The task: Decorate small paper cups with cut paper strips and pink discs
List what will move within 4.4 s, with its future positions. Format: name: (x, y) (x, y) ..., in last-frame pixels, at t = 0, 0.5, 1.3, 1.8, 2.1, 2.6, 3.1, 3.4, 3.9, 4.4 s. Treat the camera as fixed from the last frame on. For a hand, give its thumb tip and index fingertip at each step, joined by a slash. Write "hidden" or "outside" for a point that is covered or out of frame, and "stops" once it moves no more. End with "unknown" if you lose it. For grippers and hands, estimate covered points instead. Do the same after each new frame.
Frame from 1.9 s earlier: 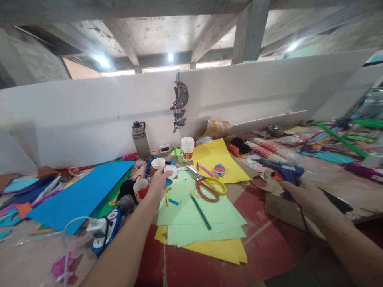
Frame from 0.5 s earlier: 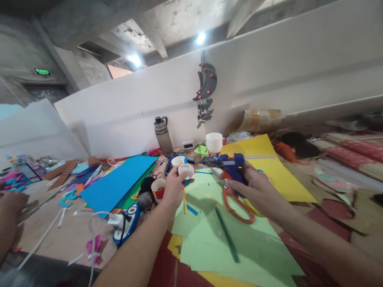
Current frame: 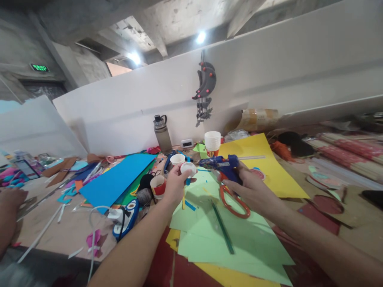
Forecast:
right hand: (225, 177)/(227, 179) (225, 178)/(224, 174) (225, 178)/(224, 174) (224, 177)/(223, 166) (224, 178)/(222, 166) (225, 178)/(223, 166) (224, 178)/(227, 175) (225, 177)/(230, 176) (225, 179)/(224, 171) (225, 177)/(230, 176)

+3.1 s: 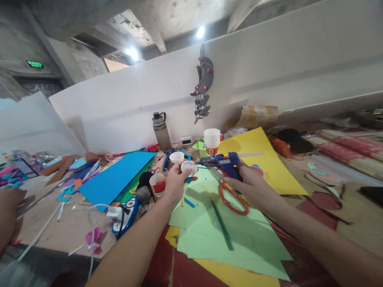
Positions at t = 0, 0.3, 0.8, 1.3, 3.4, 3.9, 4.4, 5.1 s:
blue hot glue gun: (227, 163) (229, 163) (226, 165) (228, 163) hidden (333, 214) stops
thin yellow paper strip: (206, 188) (206, 188) (206, 188) (206, 188) hidden hidden (206, 188) (206, 170)

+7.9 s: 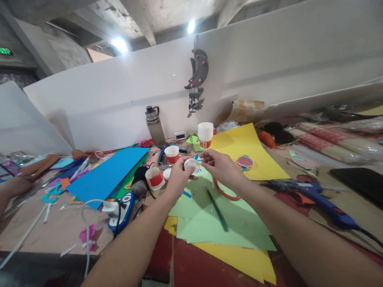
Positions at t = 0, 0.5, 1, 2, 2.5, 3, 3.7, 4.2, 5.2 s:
small cut paper cup base with pink disc: (192, 167) (192, 168) (191, 170) (191, 170) (190, 170) (189, 169) (182, 161) (184, 163) (186, 162)
thin yellow paper strip: (199, 159) (199, 161) (198, 163) (197, 163) (197, 162) (197, 160) (198, 157) (195, 148) (198, 152)
left hand: (196, 166)/(194, 158) (197, 166)/(194, 159) (198, 167)/(195, 162) (198, 168)/(195, 163) (198, 167)/(194, 163) (197, 166)/(193, 162) (190, 162)/(185, 154) (184, 159)/(185, 155) (195, 161)/(188, 153)
right hand: (203, 163)/(199, 158) (203, 164)/(198, 158) (201, 166)/(196, 159) (201, 166)/(196, 160) (201, 163)/(197, 159) (202, 160)/(200, 159) (212, 146)/(213, 144) (206, 154)/(202, 153) (194, 160)/(194, 166)

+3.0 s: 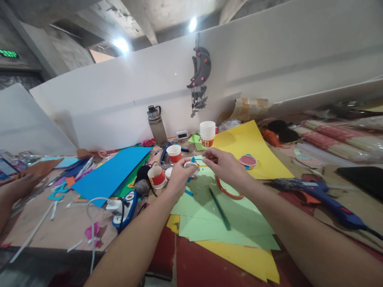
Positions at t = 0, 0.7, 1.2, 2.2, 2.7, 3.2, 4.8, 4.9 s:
small cut paper cup base with pink disc: (191, 167) (185, 160) (186, 162) (188, 161) (188, 162) (196, 160) (194, 157) (194, 156)
thin yellow paper strip: (199, 159) (201, 156) (198, 147) (201, 151) (198, 148) (202, 152) (208, 146) (208, 146)
left hand: (199, 165)/(195, 161) (192, 161)/(187, 153) (186, 158)/(187, 154) (198, 160)/(190, 152) (184, 151)/(188, 152) (190, 155)/(194, 151) (189, 155)/(192, 153) (188, 155)/(191, 153)
right hand: (204, 159)/(202, 158) (215, 145)/(216, 142) (208, 153)/(205, 152) (196, 159)/(197, 165) (199, 158)/(199, 160) (192, 167)/(195, 157) (193, 168)/(194, 151) (193, 168)/(194, 151)

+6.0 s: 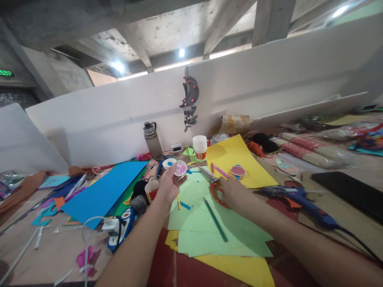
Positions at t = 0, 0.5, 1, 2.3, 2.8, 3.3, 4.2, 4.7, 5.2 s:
right hand: (223, 193)/(220, 188) (210, 184)/(207, 176) (208, 191)/(211, 195) (207, 192)/(208, 195) (207, 193)/(210, 196) (207, 194)/(210, 196) (206, 194)/(209, 197) (207, 195)/(210, 198) (220, 187)/(220, 186)

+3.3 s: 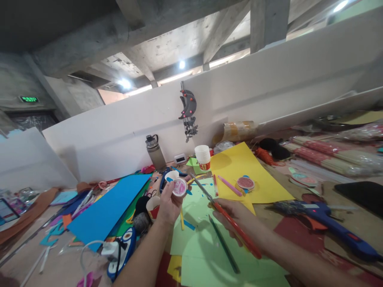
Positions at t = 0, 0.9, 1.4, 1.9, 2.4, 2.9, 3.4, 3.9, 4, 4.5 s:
small cut paper cup base with pink disc: (180, 187) (180, 187) (180, 188) (178, 183) (181, 179) (191, 184) (195, 190) (196, 192) stops
scissors with red and yellow handles: (223, 212) (223, 214) (223, 213) (229, 207) (234, 211) (238, 222) stops
thin yellow paper strip: (191, 181) (191, 182) (191, 182) (186, 175) hidden hidden hidden hidden hidden hidden
left hand: (174, 181)/(181, 177) (174, 181)/(180, 176) (175, 181)/(180, 176) (173, 179)/(174, 177) (180, 181)/(178, 178) (191, 190)/(188, 184) (191, 187)/(191, 183) (193, 189)/(194, 184) (193, 190)/(194, 184) (195, 193)/(192, 187)
right hand: (211, 213)/(214, 215) (209, 213)/(214, 216) (211, 214)/(215, 217) (226, 204)/(227, 201) (228, 203)/(229, 197) (195, 184)/(196, 187) (200, 190)/(200, 192) stops

